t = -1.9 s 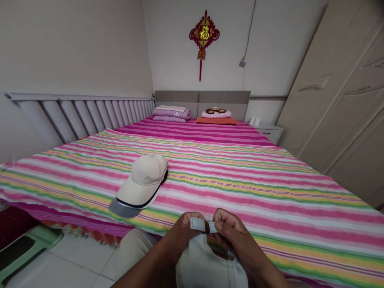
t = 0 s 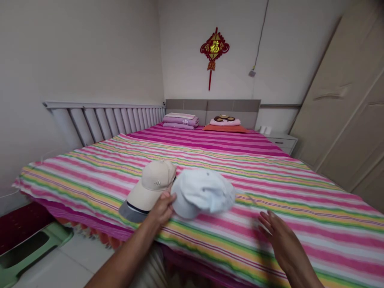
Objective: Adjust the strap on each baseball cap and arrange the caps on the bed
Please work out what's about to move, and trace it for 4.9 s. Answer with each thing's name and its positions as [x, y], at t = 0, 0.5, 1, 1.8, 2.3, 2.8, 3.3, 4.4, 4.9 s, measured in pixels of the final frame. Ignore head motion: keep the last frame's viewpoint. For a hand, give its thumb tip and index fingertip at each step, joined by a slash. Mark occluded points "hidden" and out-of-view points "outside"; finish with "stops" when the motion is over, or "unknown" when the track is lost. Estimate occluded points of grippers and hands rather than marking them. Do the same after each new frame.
light blue baseball cap: [201, 193] [156, 175] [145, 185] [149, 180] [152, 179] [151, 180] hidden [158, 186] [158, 186]
left hand: [178, 195]/[180, 187] [138, 184]/[140, 176] [124, 192]/[124, 190] [139, 212]/[147, 201] [145, 210]/[153, 196] [144, 212]/[153, 197] unknown
right hand: [268, 211]/[265, 210] [257, 238]/[249, 237] [256, 240]/[250, 240] [235, 243]/[233, 249] [232, 244]/[231, 250] [234, 245]/[231, 251] [226, 233]/[223, 241] [194, 223]/[190, 223] unknown

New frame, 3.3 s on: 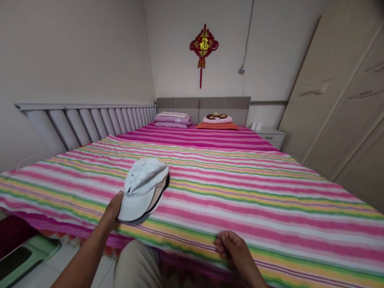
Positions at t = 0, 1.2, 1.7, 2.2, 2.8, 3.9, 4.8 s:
light blue baseball cap: hidden [150, 189] [149, 190] [149, 190] [149, 190] [149, 190] [155, 182]
right hand: [220, 232]/[217, 241] [188, 224]/[184, 225] unknown

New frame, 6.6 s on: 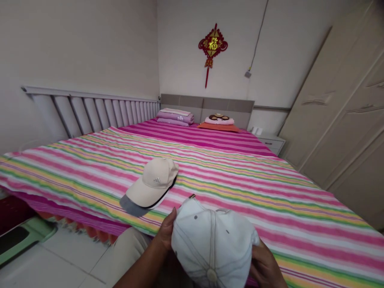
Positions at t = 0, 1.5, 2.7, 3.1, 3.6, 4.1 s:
light blue baseball cap: [214, 244] [216, 258] [219, 256] [220, 259] [221, 263] [216, 262]
left hand: [179, 208]/[199, 214] [210, 217]/[205, 222] [233, 217]/[234, 220] [235, 225]/[232, 219] [233, 229]/[229, 221] [220, 214]/[222, 213]
right hand: [240, 250]/[233, 227] [259, 244]/[251, 243] [238, 223]/[236, 221] [238, 216]/[238, 221] [242, 215]/[240, 223] [240, 220]/[237, 233]

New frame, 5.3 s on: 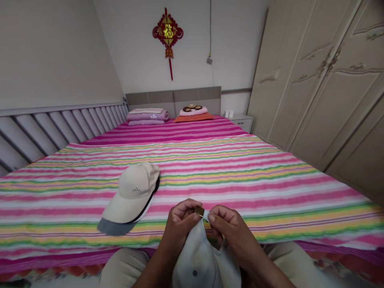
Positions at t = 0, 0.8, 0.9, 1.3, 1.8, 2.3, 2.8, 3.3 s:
light blue baseball cap: [203, 258] [203, 260] [202, 261] [202, 261] [200, 264] [201, 265] [202, 265] [198, 259]
left hand: [202, 215]/[201, 206] [199, 217]/[195, 197] [201, 219]/[196, 198] [198, 217]/[193, 197] [199, 220]/[194, 198] [189, 206]/[200, 204] [200, 220]/[199, 224] [189, 206]/[187, 210]
right hand: [208, 212]/[212, 225] [206, 216]/[211, 227] [205, 217]/[210, 228] [207, 215]/[211, 228] [203, 216]/[207, 229] [204, 216]/[210, 228] [206, 219]/[210, 227] [208, 213]/[203, 222]

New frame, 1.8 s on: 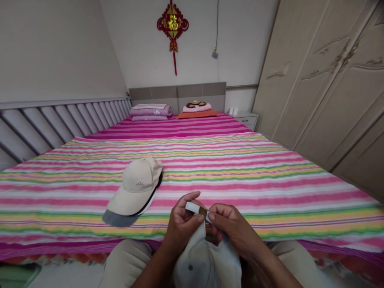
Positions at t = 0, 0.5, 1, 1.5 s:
left hand: [203, 215]/[198, 194] [193, 201]/[205, 199] [205, 216]/[202, 219] [193, 201]/[191, 206]
right hand: [208, 212]/[211, 225] [209, 212]/[214, 223] [210, 214]/[214, 223] [213, 208]/[207, 218]

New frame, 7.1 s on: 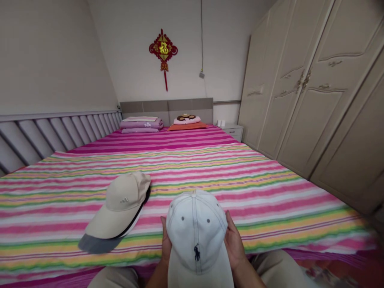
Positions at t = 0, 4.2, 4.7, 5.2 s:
light blue baseball cap: [197, 238] [254, 187] stops
beige baseball cap: [121, 203] [121, 203] [121, 197] [144, 184]

